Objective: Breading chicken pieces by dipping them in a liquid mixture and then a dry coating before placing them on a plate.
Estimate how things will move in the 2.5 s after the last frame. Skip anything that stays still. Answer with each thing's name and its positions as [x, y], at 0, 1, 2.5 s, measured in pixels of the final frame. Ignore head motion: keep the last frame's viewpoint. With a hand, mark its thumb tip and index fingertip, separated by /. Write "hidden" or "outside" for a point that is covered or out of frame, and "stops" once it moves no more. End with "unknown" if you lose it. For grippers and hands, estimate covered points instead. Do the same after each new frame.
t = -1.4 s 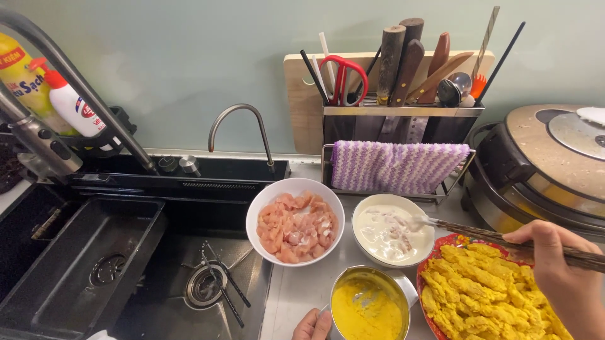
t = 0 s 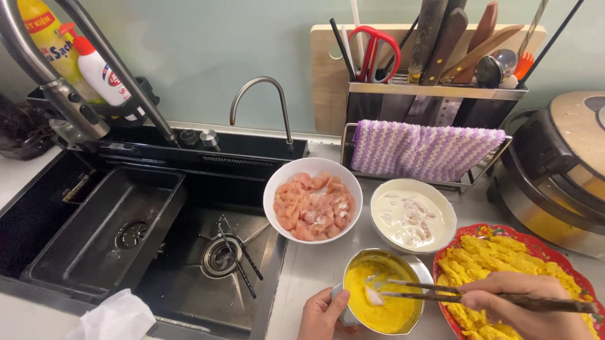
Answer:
dark wooden chopsticks: [487, 296] [420, 174] [419, 174]
right hand: [465, 301]/[461, 296] [411, 197]/[415, 206] [371, 308]/[363, 284]

